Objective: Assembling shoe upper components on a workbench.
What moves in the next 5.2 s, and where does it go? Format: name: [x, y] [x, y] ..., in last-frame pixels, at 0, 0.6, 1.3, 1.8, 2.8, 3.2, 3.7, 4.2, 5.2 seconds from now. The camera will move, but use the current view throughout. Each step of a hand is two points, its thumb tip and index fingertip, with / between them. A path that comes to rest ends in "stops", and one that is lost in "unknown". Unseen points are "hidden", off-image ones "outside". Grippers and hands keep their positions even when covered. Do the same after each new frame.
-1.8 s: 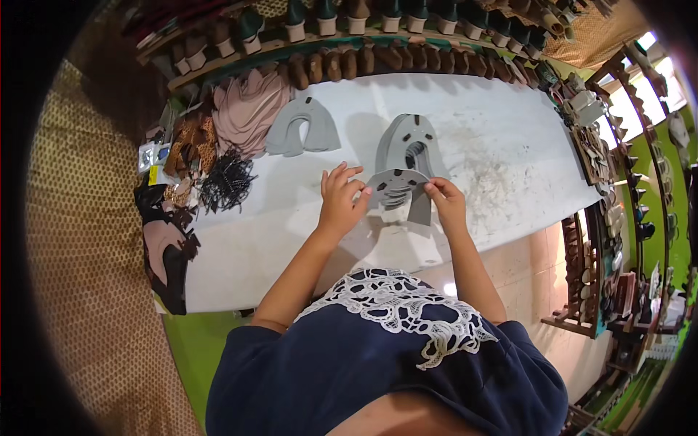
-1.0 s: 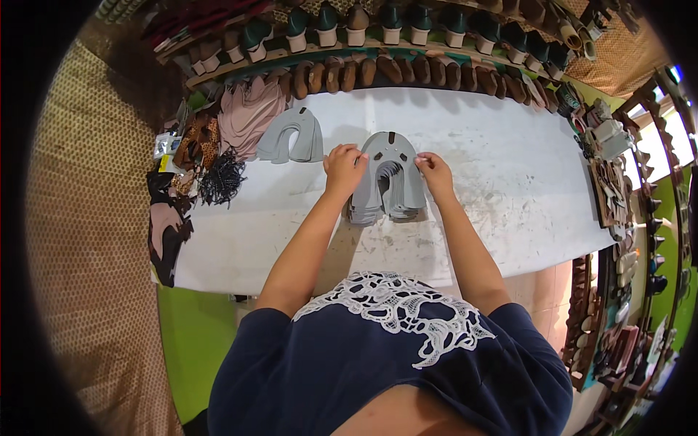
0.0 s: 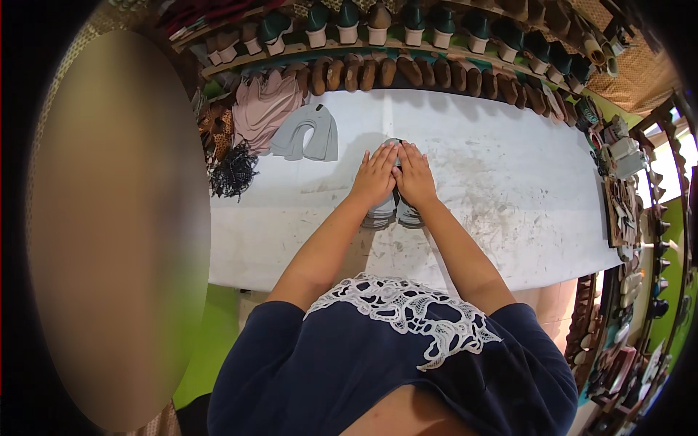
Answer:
grey U-shaped shoe upper: [313, 117] [313, 117] [313, 117] [313, 117] [313, 119] [313, 118] [278, 168] [277, 203] [278, 202]
left hand: [391, 172]/[395, 147] [355, 188]/[349, 164] [309, 209]/[301, 187] [297, 182]/[293, 160] [285, 145]/[288, 141] [286, 139]/[285, 138] [262, 200]/[261, 197] [282, 226]/[278, 210] [282, 241]/[272, 222]
right hand: [395, 169]/[400, 146] [394, 172]/[396, 155] [316, 216]/[314, 196] [327, 176]/[334, 157] [333, 151]/[338, 152] [333, 151]/[338, 148] [313, 205]/[311, 199] [301, 227]/[297, 217] [306, 236]/[310, 215]

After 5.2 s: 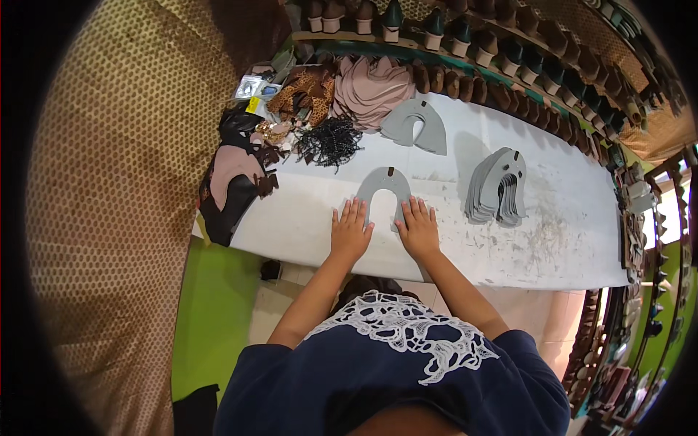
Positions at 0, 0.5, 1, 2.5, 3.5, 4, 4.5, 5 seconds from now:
small dark tab: hidden hidden hidden [360, 199] [396, 189] stops
left hand: [370, 225]/[361, 203] [359, 235]/[349, 209] [300, 230]/[290, 205] [352, 201]/[352, 201] [381, 193]/[377, 177] [385, 193]/[384, 171] [391, 189]/[392, 172] [389, 188]/[381, 170]
right hand: [399, 223]/[406, 203] [400, 233]/[399, 223] [308, 201]/[307, 198] [361, 202]/[363, 201] [399, 190]/[402, 188] [401, 200]/[401, 191] stops

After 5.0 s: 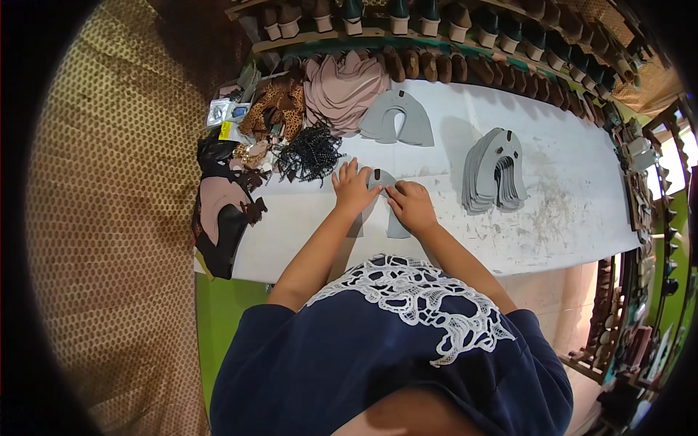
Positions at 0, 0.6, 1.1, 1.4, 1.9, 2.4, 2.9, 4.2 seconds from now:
grey U-shaped shoe upper: [377, 183] [380, 184] [383, 189] [390, 194] [391, 193] [388, 189] [384, 192] [383, 183]
left hand: [380, 189]/[369, 171] [379, 189]/[372, 179] [383, 193]/[377, 186] [391, 204]/[384, 196] [383, 190]/[382, 187] [380, 185]/[380, 185] [378, 182]/[377, 183] [384, 173]/[369, 173]
right hand: [391, 202]/[389, 190] [389, 205]/[388, 192] [387, 204]/[391, 195] [395, 208]/[398, 203] [394, 210]/[399, 206] [395, 208]/[398, 202] [395, 208]/[396, 199] [394, 208]/[392, 193]

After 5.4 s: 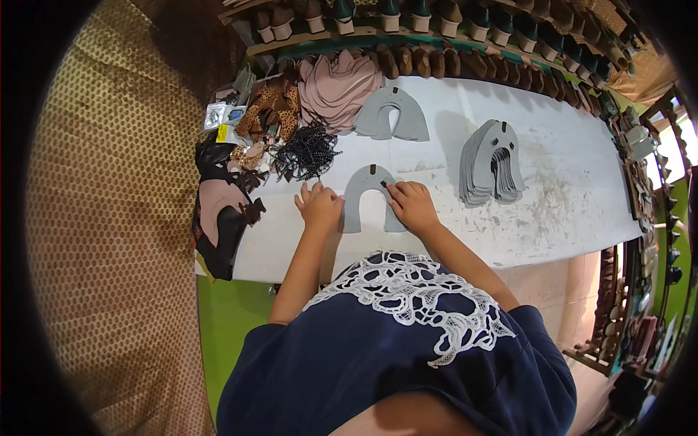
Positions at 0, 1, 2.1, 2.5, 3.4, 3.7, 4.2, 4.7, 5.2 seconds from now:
small dark tab: hidden hidden hidden hidden [298, 203] [341, 200] [366, 185] stops
left hand: [343, 199]/[334, 200] [378, 207]/[370, 183] [300, 237]/[286, 216] [296, 244]/[285, 228] [299, 202]/[307, 205] [339, 201]/[339, 199] [362, 187]/[360, 184] [359, 191]/[359, 187] [362, 195]/[364, 189]
right hand: [392, 203]/[390, 185] [386, 202]/[387, 183] [295, 205]/[295, 202] [255, 207]/[251, 198] [302, 211]/[300, 206] [354, 213]/[350, 205] [397, 213]/[395, 205] [393, 193]/[393, 181] [381, 181]/[385, 173]

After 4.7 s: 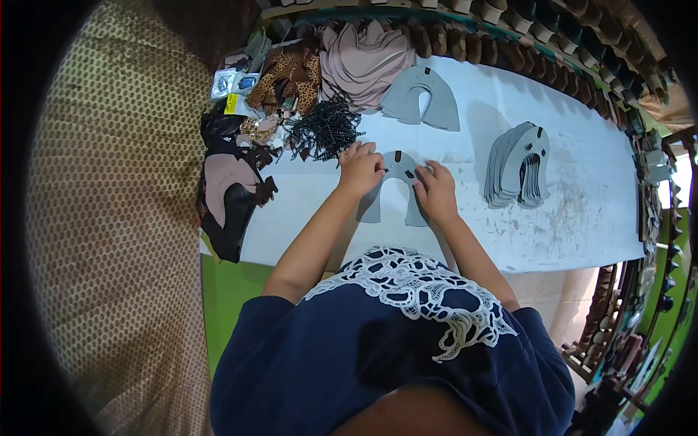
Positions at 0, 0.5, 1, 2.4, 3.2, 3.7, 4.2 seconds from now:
left hand: [380, 174]/[380, 171] [384, 180]/[386, 173] [385, 179]/[387, 170] [386, 194]/[381, 173] stops
right hand: [417, 182]/[418, 169] [404, 166]/[409, 158] [397, 161]/[402, 160] [392, 165]/[394, 165] [402, 163]/[402, 160] [398, 154]/[404, 153] [391, 166]/[404, 165]

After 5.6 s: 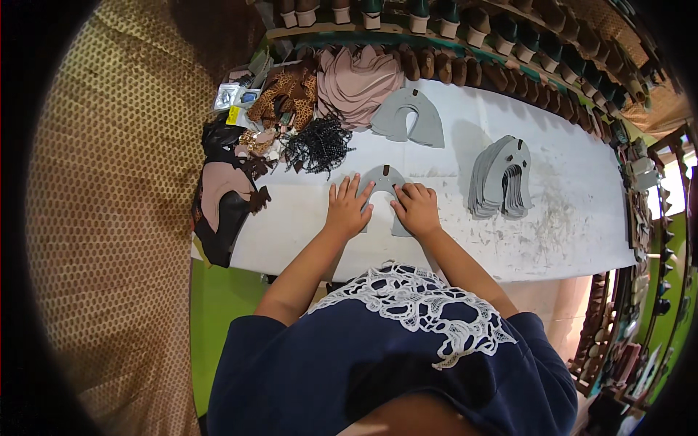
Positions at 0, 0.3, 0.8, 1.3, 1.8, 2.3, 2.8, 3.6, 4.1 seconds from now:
grey U-shaped shoe upper: [384, 182] [384, 182] [384, 182] [384, 182] [384, 182] [384, 182] [384, 182] [418, 180] [520, 174]
small dark tab: [397, 186] [397, 186] [397, 186] [397, 186] [397, 186] [397, 186] [397, 186] [431, 188] [527, 182]
small dark tab: [373, 182] [373, 182] hidden hidden hidden [373, 186] [373, 186] [404, 183] [506, 173]
left hand: [369, 207]/[371, 182] [369, 205]/[371, 181] [371, 204]/[372, 181] [371, 204]/[372, 180] [379, 199]/[376, 177] [370, 217]/[358, 189] [368, 215]/[357, 191] [396, 193]/[388, 195] [491, 179]/[483, 180]
right hand: [394, 204]/[397, 188] [398, 200]/[400, 187] [382, 187]/[388, 169] [389, 196]/[390, 177] [393, 196]/[395, 179] [398, 222]/[408, 195] [404, 219]/[417, 195] [437, 196]/[440, 192] [528, 191]/[525, 188]

